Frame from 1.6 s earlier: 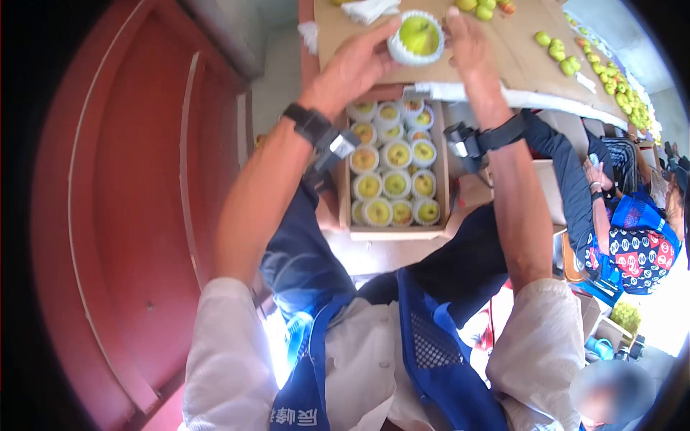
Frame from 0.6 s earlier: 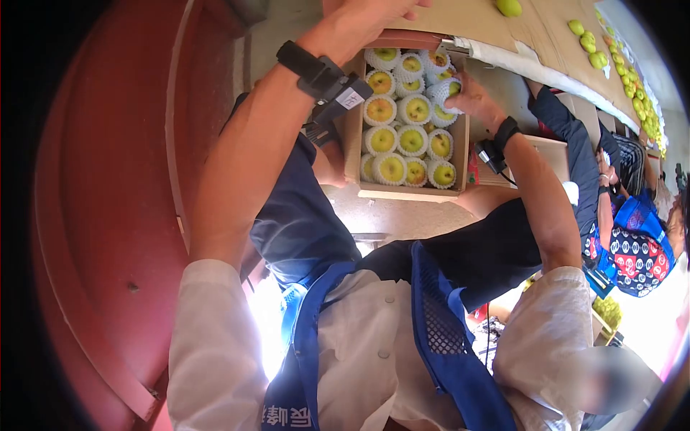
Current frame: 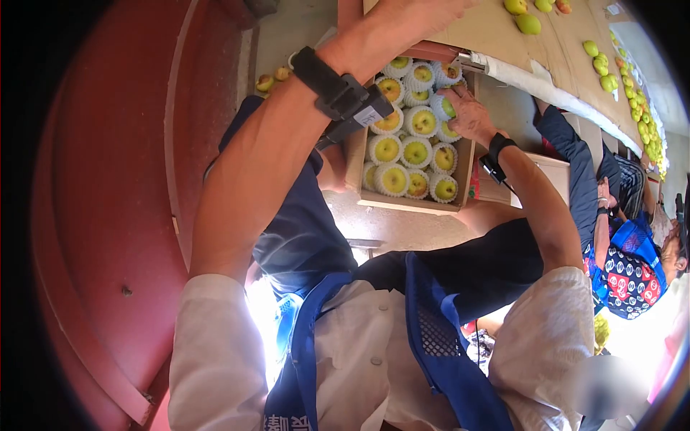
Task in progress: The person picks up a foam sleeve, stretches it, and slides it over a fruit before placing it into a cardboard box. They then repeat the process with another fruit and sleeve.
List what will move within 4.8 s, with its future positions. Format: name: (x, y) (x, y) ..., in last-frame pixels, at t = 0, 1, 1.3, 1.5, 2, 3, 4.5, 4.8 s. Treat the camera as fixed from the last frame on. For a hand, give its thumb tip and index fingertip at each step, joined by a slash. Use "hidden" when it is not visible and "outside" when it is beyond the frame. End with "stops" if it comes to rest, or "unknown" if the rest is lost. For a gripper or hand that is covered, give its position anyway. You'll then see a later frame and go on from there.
white foam net sleeve: outside outside outside outside outside outside (497, 6) (491, 5)
left hand: outside outside outside outside outside outside (485, 3)/outside outside
right hand: (454, 120)/(441, 92) (450, 112)/(444, 86) (445, 49)/(441, 43) outside outside outside (513, 23)/(504, 12) (507, 17)/(497, 8)

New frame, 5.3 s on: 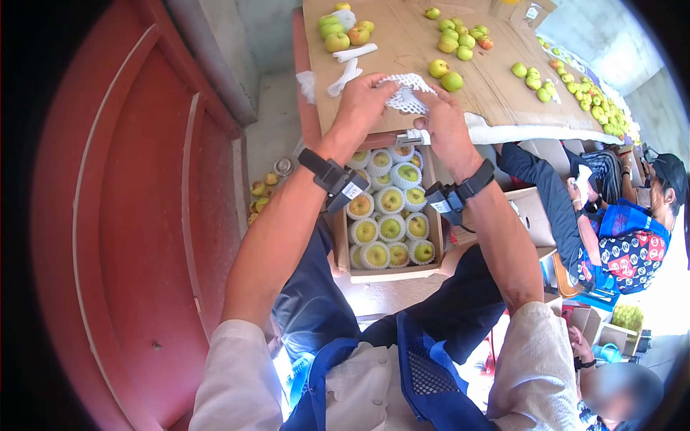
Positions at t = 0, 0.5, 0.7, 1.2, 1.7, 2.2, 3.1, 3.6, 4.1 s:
white foam net sleeve: (406, 94) (400, 83) (402, 81) (405, 84) (407, 86) (409, 91) (400, 94) (369, 74) (370, 78)
left hand: (396, 87)/(396, 84) (382, 70)/(390, 67) (390, 83)/(397, 72) (385, 79)/(394, 71) (387, 85)/(393, 76) (390, 86)/(384, 81) (381, 94)/(387, 82) (363, 66)/(374, 52) (360, 62)/(373, 50)
right hand: (417, 91)/(412, 88) (429, 80)/(414, 80) (435, 76)/(420, 76) (435, 75)/(419, 73) (432, 77)/(414, 73) (425, 83)/(413, 85) (413, 83)/(410, 73) (400, 94)/(395, 88) (401, 93)/(398, 76)

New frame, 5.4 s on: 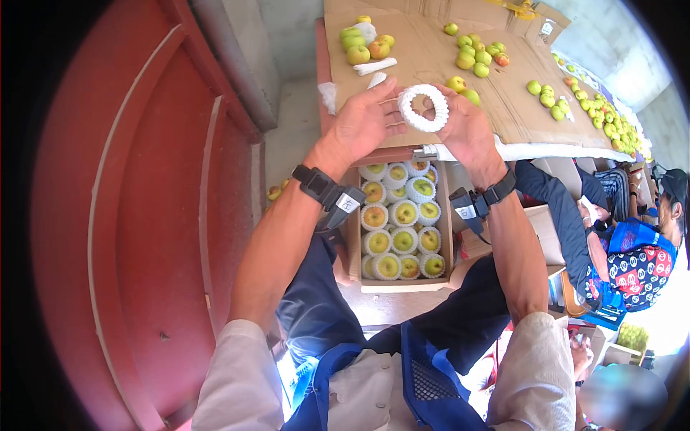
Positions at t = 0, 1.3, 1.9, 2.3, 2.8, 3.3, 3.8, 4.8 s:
white foam net sleeve: (424, 108) (382, 97) (379, 96) (396, 97) (423, 107) (425, 117) (426, 117) (433, 113)
green apple: (470, 98) (462, 102) (423, 118) (424, 118) (424, 118) (424, 118) (424, 118) (433, 109)
left hand: (392, 82)/(408, 87) (370, 82)/(379, 79) (365, 84)/(373, 79) (377, 85)/(387, 81) (408, 92)/(419, 88) (411, 103)/(417, 103) (411, 105)/(413, 109) (414, 96)/(414, 101)
right hand: (448, 95)/(429, 86) (457, 107)/(466, 93) (420, 131)/(424, 107) (432, 100)/(431, 90) (446, 92)/(427, 92) (445, 101)/(437, 104) (436, 103)/(436, 107) (447, 89)/(446, 94)

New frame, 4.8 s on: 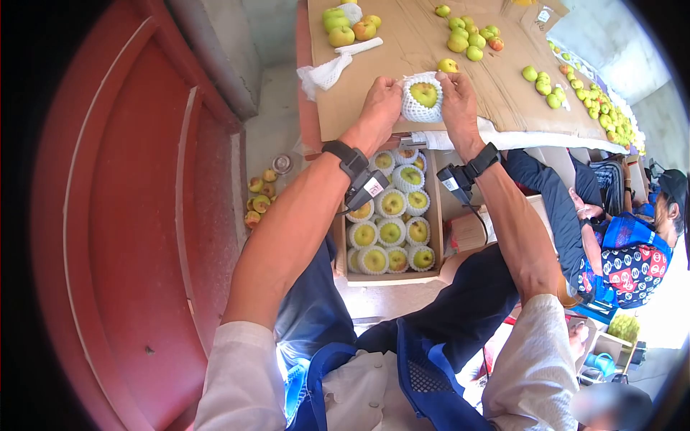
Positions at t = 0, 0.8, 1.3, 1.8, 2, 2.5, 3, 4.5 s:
white foam net sleeve: (423, 99) (425, 94) (434, 94) (434, 97) (435, 98) (433, 93) (435, 94) (397, 191)
green apple: (424, 95) (426, 89) (434, 91) (437, 94) (438, 94) (436, 90) (437, 91) (399, 188)
left hand: (402, 80)/(402, 85) (402, 79)/(408, 83) (427, 79)/(433, 86) (429, 84)/(434, 86) (431, 84)/(436, 87) (429, 83)/(437, 83) (428, 84)/(434, 83) (379, 119)/(374, 123)
right hand: (440, 73)/(438, 78) (444, 66)/(439, 70) (447, 64)/(442, 67) (455, 65)/(447, 69) (460, 66)/(446, 70) (469, 68)/(455, 72) (468, 69)/(457, 71) (396, 199)/(395, 169)

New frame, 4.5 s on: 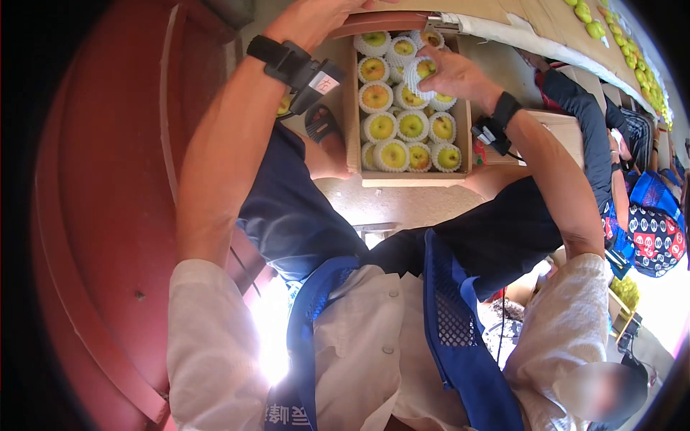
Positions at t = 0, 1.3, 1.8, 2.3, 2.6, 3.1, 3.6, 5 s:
white foam net sleeve: (423, 75) (392, 73) (396, 73) stops
green apple: (426, 71) (393, 73) (397, 71) stops
right hand: (421, 84)/(420, 52) (393, 85)/(393, 57) (406, 81)/(405, 59) (400, 91)/(398, 71) (405, 81)/(402, 64) outside outside outside

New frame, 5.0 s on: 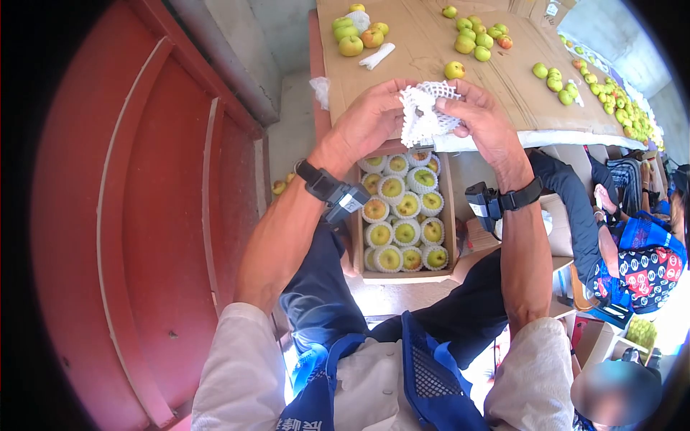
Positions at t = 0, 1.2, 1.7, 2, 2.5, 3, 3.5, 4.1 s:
white foam net sleeve: (427, 112) (416, 110) (416, 116) (414, 119) (426, 107) (422, 112) (396, 104) (413, 104)
left hand: (405, 92)/(424, 87) (409, 101)/(396, 93) (403, 101)/(389, 94) (396, 105)/(387, 97) (407, 100)/(401, 94) (416, 118)/(413, 109) (390, 110)/(383, 98) (409, 105)/(413, 93)
right hand: (441, 101)/(434, 90) (424, 105)/(434, 100) (427, 111)/(435, 105) (429, 114)/(435, 107) (438, 102)/(447, 93) (437, 103)/(447, 96) (432, 88)/(422, 93) (438, 89)/(426, 91)

